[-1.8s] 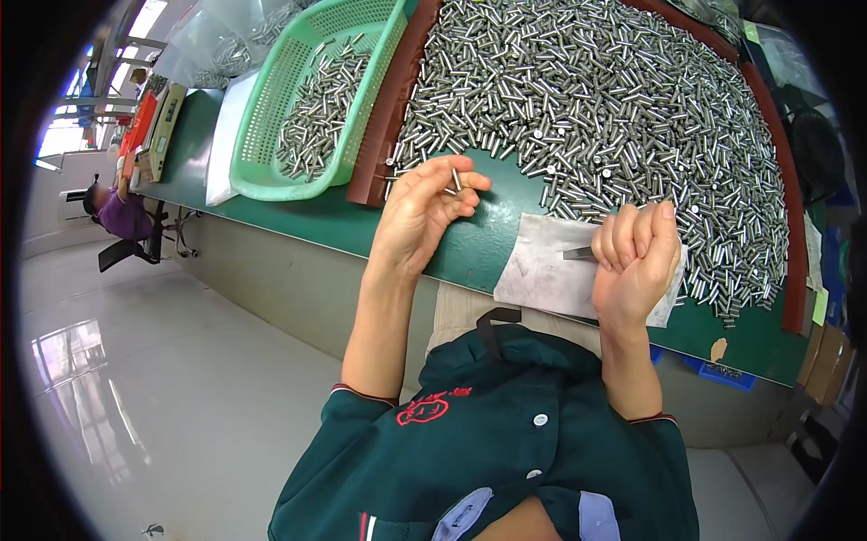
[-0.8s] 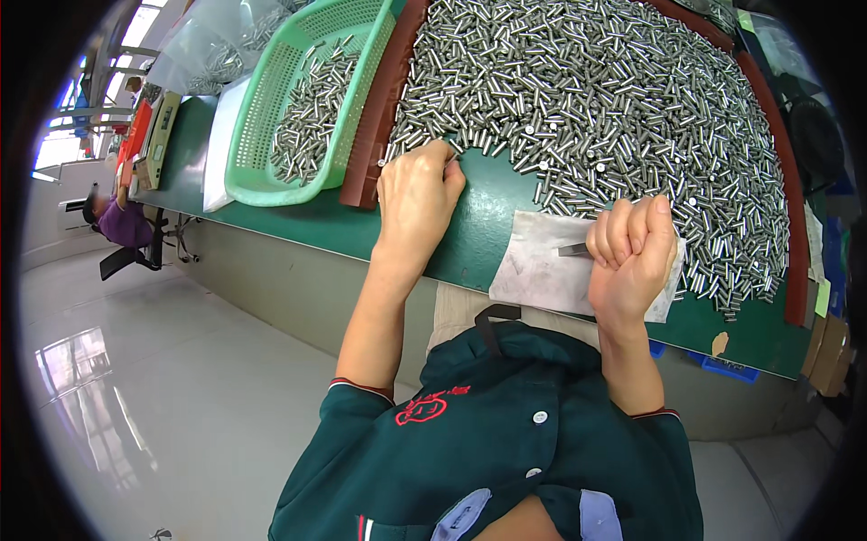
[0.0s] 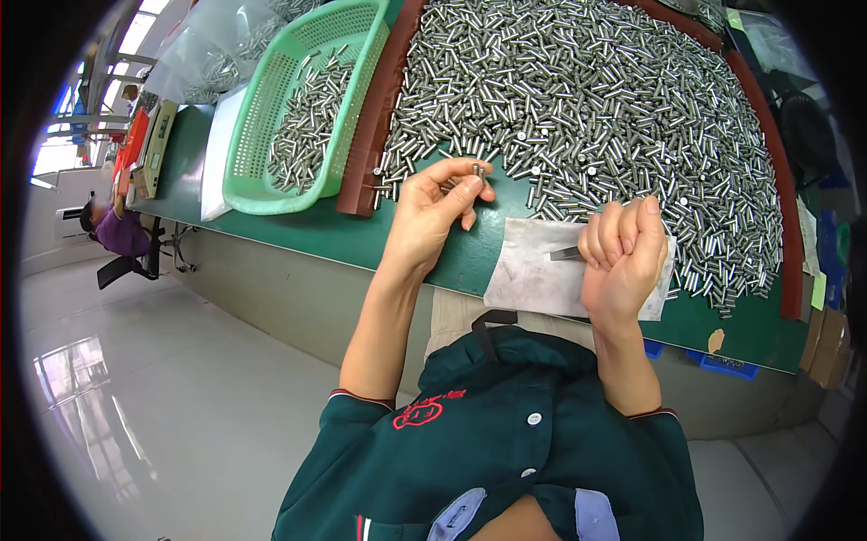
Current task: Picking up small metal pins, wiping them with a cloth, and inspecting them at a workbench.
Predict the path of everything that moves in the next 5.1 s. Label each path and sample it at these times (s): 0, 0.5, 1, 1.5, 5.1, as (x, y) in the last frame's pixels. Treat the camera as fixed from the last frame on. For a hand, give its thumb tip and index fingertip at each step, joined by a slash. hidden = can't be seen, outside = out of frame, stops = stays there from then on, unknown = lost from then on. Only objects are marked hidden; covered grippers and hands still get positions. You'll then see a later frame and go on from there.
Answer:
small metal pin: (480, 173) (492, 185) (493, 196) (487, 190) hidden
left hand: (475, 180)/(484, 175) (490, 193)/(493, 186) (494, 204)/(493, 197) (488, 197)/(491, 185) (495, 170)/(484, 164)

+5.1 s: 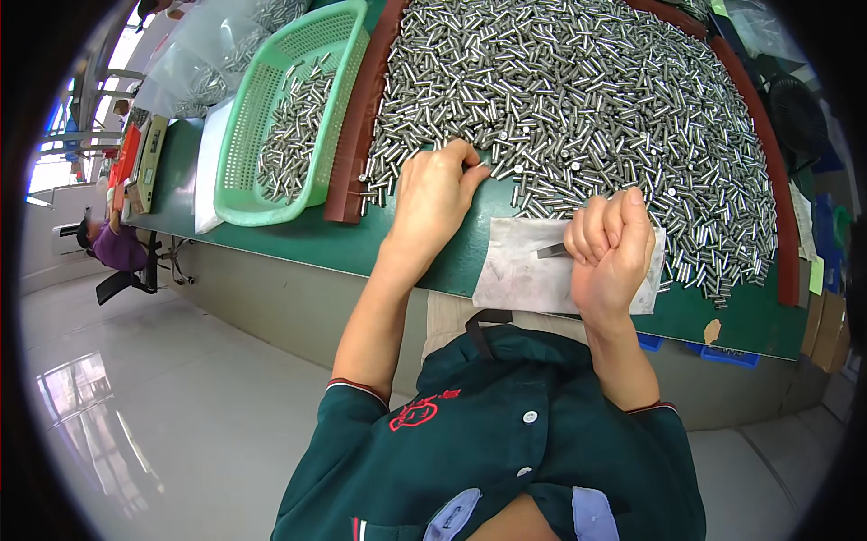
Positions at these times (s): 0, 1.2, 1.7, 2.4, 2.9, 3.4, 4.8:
small metal pin: hidden (488, 190) (466, 176) hidden hidden hidden hidden
left hand: (480, 170)/(468, 165) (479, 197)/(475, 181) (453, 177)/(463, 167) (458, 169)/(464, 184) (476, 182)/(478, 170) (483, 190)/(482, 174) (482, 179)/(482, 179)

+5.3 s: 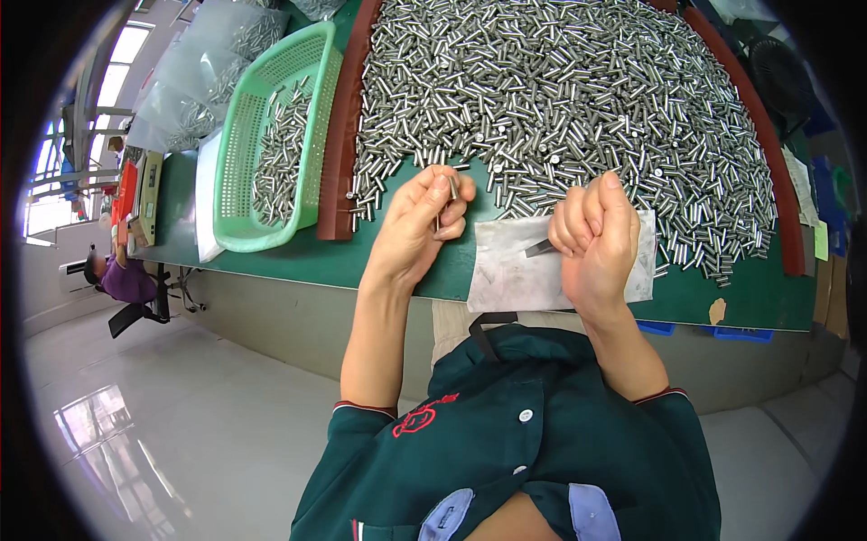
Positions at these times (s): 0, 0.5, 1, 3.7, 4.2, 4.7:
small metal pin: hidden hidden hidden (490, 181) (469, 177) (461, 185)
left hand: (445, 177)/(456, 179) (448, 186)/(458, 185) (493, 173)/(478, 172) (467, 181)/(475, 188) (464, 184)/(463, 183) (455, 186)/(464, 188)

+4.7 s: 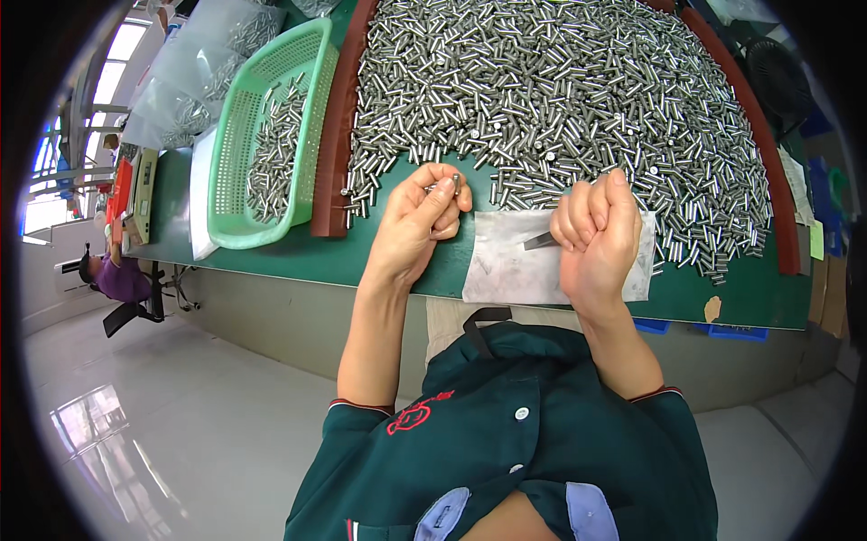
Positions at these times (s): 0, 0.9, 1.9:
small metal pin: (455, 181) (435, 195) hidden
left hand: (449, 182)/(458, 184) (419, 189)/(440, 191) (414, 181)/(410, 176)

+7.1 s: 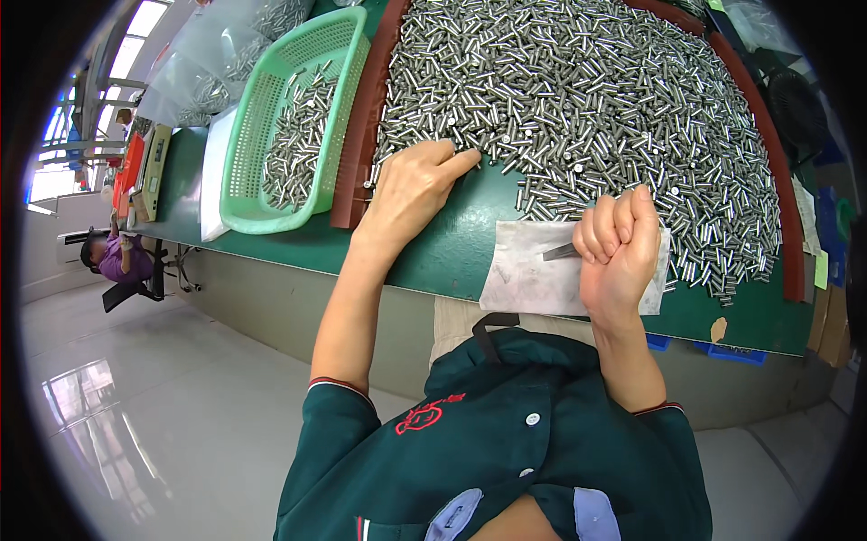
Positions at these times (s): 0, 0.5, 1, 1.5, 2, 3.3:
left hand: (453, 169)/(466, 155) (469, 172)/(470, 160) (467, 170)/(470, 173) (476, 177)/(482, 161) (466, 176)/(485, 167) (452, 190)/(456, 178)

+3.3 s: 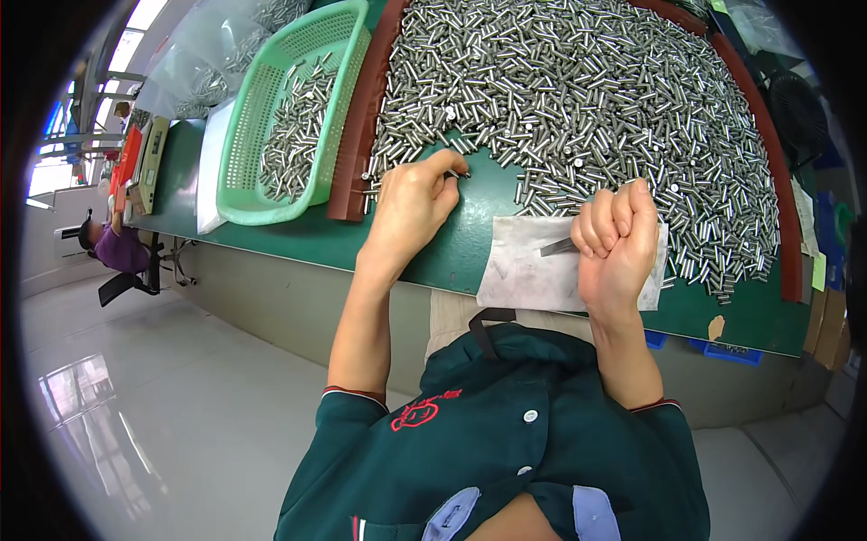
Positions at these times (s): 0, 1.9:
small metal pin: (465, 174) (485, 169)
left hand: (448, 184)/(452, 172) (480, 179)/(485, 171)

